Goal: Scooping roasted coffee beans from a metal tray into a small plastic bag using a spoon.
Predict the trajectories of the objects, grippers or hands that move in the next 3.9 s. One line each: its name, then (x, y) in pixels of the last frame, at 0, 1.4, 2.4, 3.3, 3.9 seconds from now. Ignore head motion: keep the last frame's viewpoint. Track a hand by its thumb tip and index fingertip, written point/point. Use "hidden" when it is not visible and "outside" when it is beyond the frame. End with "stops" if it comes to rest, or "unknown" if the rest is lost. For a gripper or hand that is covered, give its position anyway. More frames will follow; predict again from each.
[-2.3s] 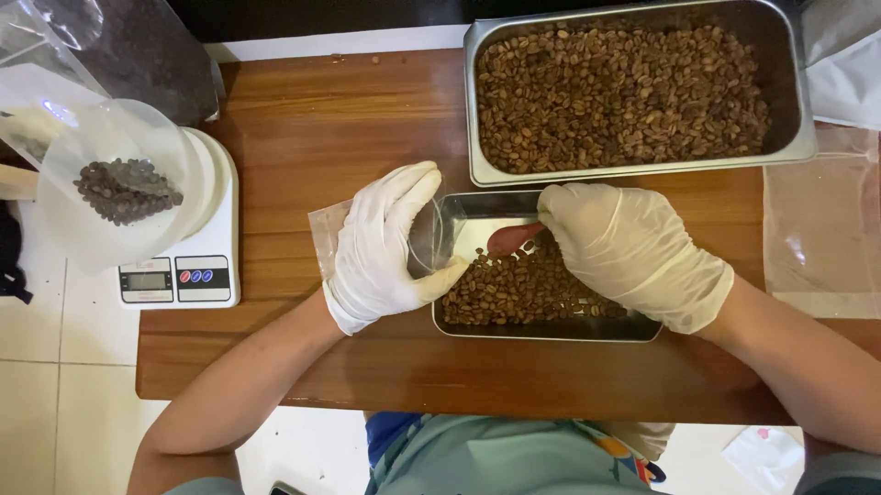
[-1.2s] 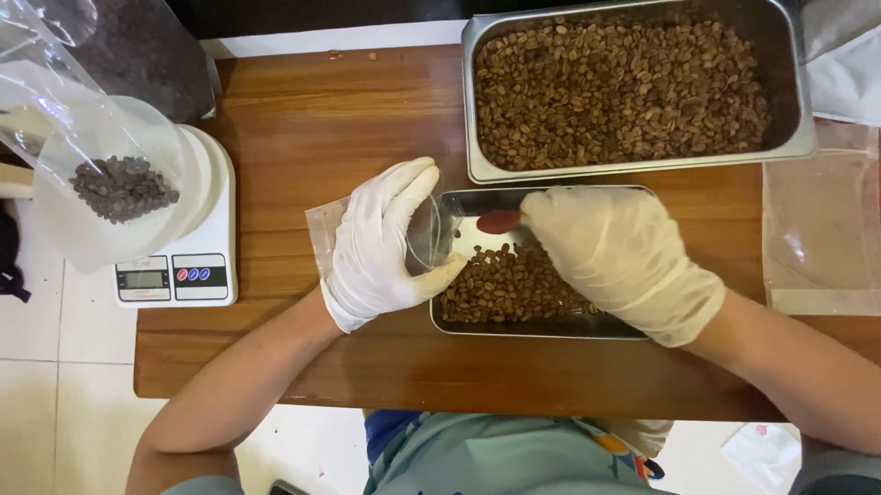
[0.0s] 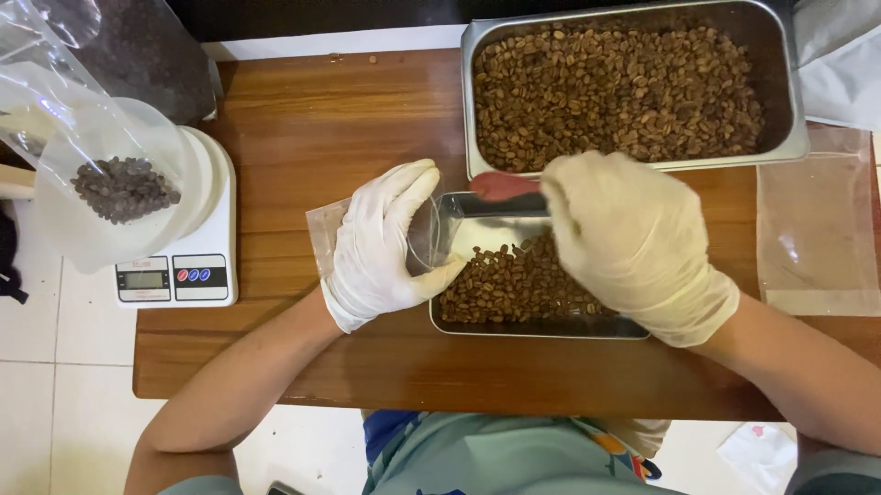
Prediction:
small red spoon: (520, 186) (505, 236) (503, 194) (509, 237) (510, 235)
right hand: (555, 182)/(566, 205) (537, 220)/(537, 230) (556, 202)/(526, 183) (547, 221)/(541, 236) (548, 217)/(526, 228)

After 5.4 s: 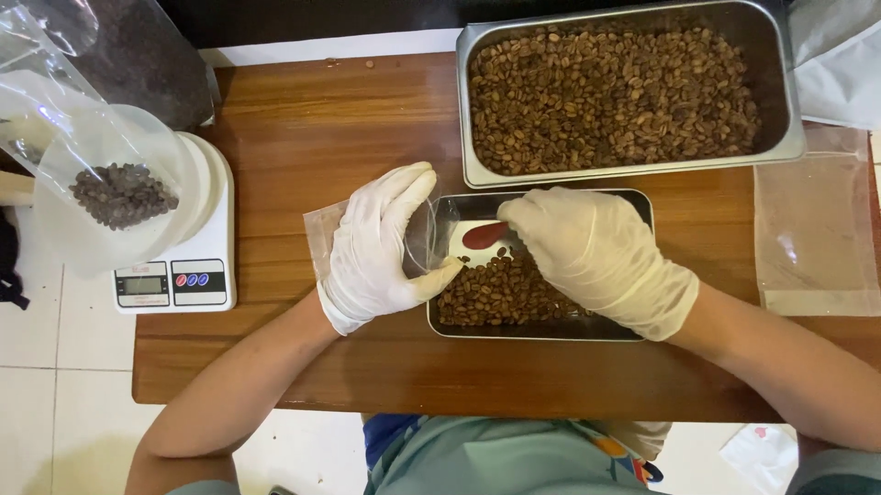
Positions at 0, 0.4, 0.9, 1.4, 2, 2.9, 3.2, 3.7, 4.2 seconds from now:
small red spoon: (496, 231) (492, 242) (503, 229) (497, 230) (483, 249) (479, 247) (485, 245) (510, 200) (515, 192)
right hand: (535, 219)/(519, 219) (524, 225)/(515, 232) (536, 214)/(524, 218) (516, 221)/(526, 226) (517, 234)/(509, 239) (513, 234)/(506, 240) (509, 230)/(499, 231) (546, 194)/(533, 199) (572, 207)/(542, 188)

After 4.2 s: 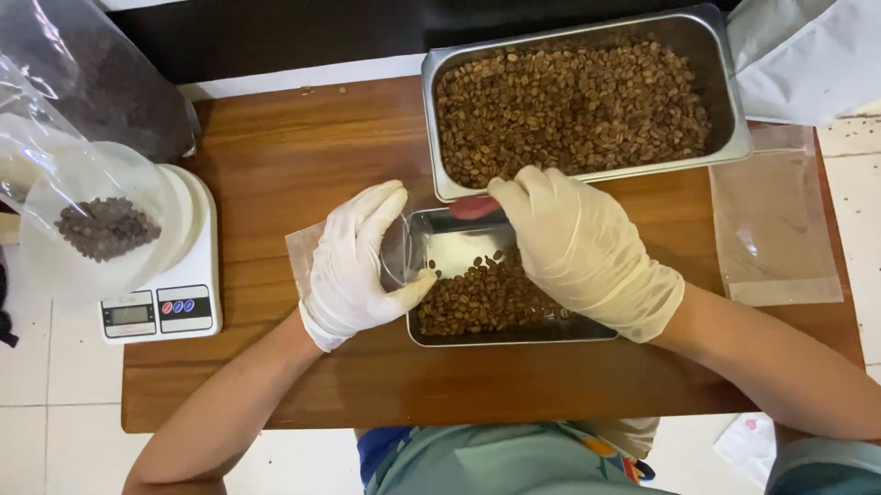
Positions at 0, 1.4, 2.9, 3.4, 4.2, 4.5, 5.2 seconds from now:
small red spoon: (483, 205) (476, 234) (447, 220) (421, 231) (451, 252) (452, 258) (461, 259)
left hand: (429, 268)/(401, 195) (431, 271)/(399, 194) (430, 273)/(402, 200) (438, 286)/(407, 208) (438, 262)/(401, 191) stops
right hand: (537, 215)/(508, 199) (508, 226)/(500, 224) (489, 210)/(478, 211) (471, 246)/(440, 229) (470, 238)/(486, 248) (475, 240)/(488, 253) (481, 236)/(483, 247)

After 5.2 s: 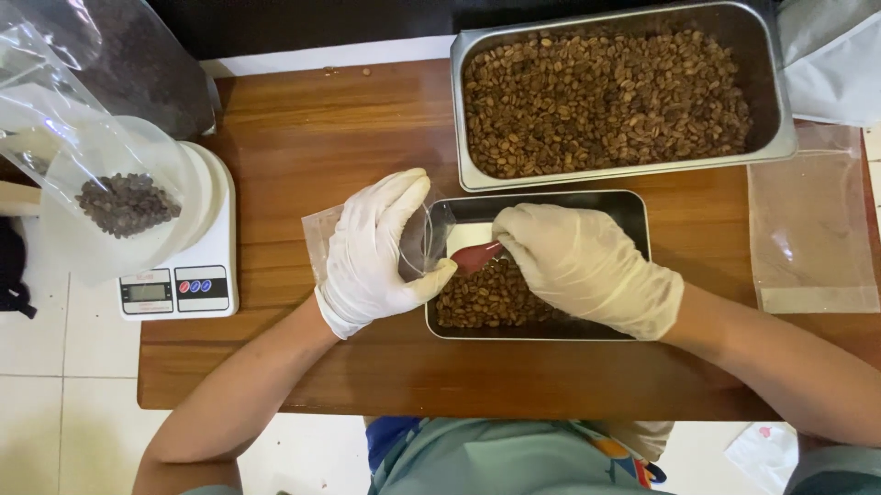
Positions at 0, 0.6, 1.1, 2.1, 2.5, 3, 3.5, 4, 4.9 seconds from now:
small red spoon: (485, 253) (473, 215) (545, 195) (532, 207) (519, 210) (518, 234) (515, 243) (536, 218) (527, 223)
small clear plastic bag: (377, 243) (381, 250) (377, 251) (344, 228) (385, 264) (393, 244) (392, 243) (390, 245) (381, 242)
left hand: (462, 258)/(429, 179) (467, 274)/(434, 189) (470, 306)/(414, 151) (333, 254)/(319, 132) (425, 370)/(395, 198) (460, 335)/(450, 189) (474, 311)/(453, 197) (474, 306)/(452, 196) (466, 288)/(440, 186)
right hand: (507, 230)/(507, 242) (519, 209)/(499, 212) (604, 195)/(582, 181) (608, 218)/(556, 204) (576, 217)/(546, 201) (549, 230)/(550, 231) (544, 235)/(557, 249) (579, 222)/(579, 232) (563, 212)/(561, 218)

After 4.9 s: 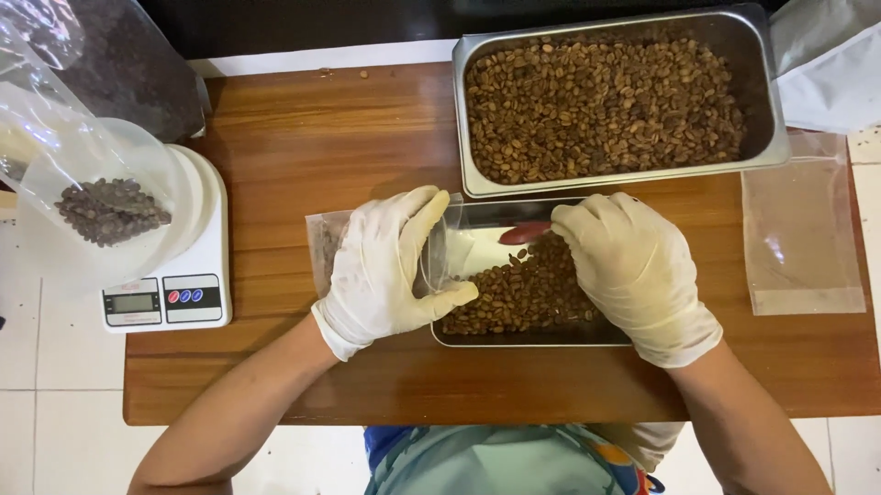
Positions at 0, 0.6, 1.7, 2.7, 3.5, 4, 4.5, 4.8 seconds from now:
small red spoon: (533, 231) (530, 244) (536, 234) (521, 247) (533, 247) (505, 250) (520, 225) (501, 250)
left hand: (472, 297)/(447, 195) (477, 318)/(440, 190) (481, 315)/(454, 201) (485, 308)/(458, 212) (479, 305)/(456, 207) (483, 306)/(457, 206) (479, 296)/(450, 200) (477, 294)/(448, 204)
right hand: (568, 220)/(567, 225) (568, 234)/(569, 244) (584, 225)/(577, 236) (552, 232)/(544, 233) (574, 234)/(566, 246) (537, 250)/(531, 259) (559, 226)/(551, 218) (561, 248)/(527, 239)

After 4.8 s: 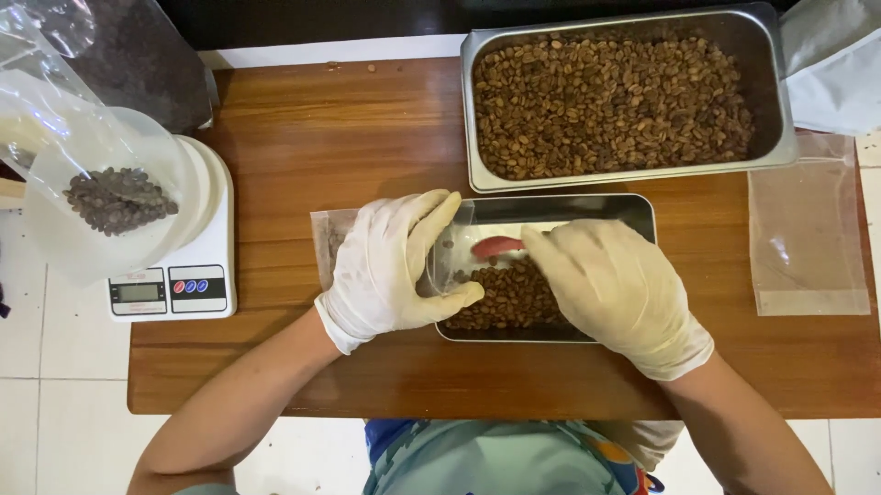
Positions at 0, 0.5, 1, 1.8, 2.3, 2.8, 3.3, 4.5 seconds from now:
small red spoon: (505, 245) (515, 231) (515, 250) (548, 221) (534, 195) (510, 231) (477, 243) (482, 225)
small clear plastic bag: (392, 250) (394, 254) (390, 247) (393, 251) (396, 252) (389, 245) (377, 233) (391, 245)
left hand: (480, 289)/(453, 198) (483, 296)/(454, 204) (479, 278)/(449, 191) (479, 287)/(453, 198) (476, 282)/(450, 195) (471, 275)/(443, 189) (464, 258)/(428, 178) (478, 278)/(439, 186)
right hand: (565, 244)/(531, 234) (579, 238)/(548, 214) (550, 241)/(543, 243) (600, 226)/(580, 224) (583, 215)/(567, 193) (538, 239)/(536, 232) (508, 229)/(525, 237) (504, 213)/(546, 248)

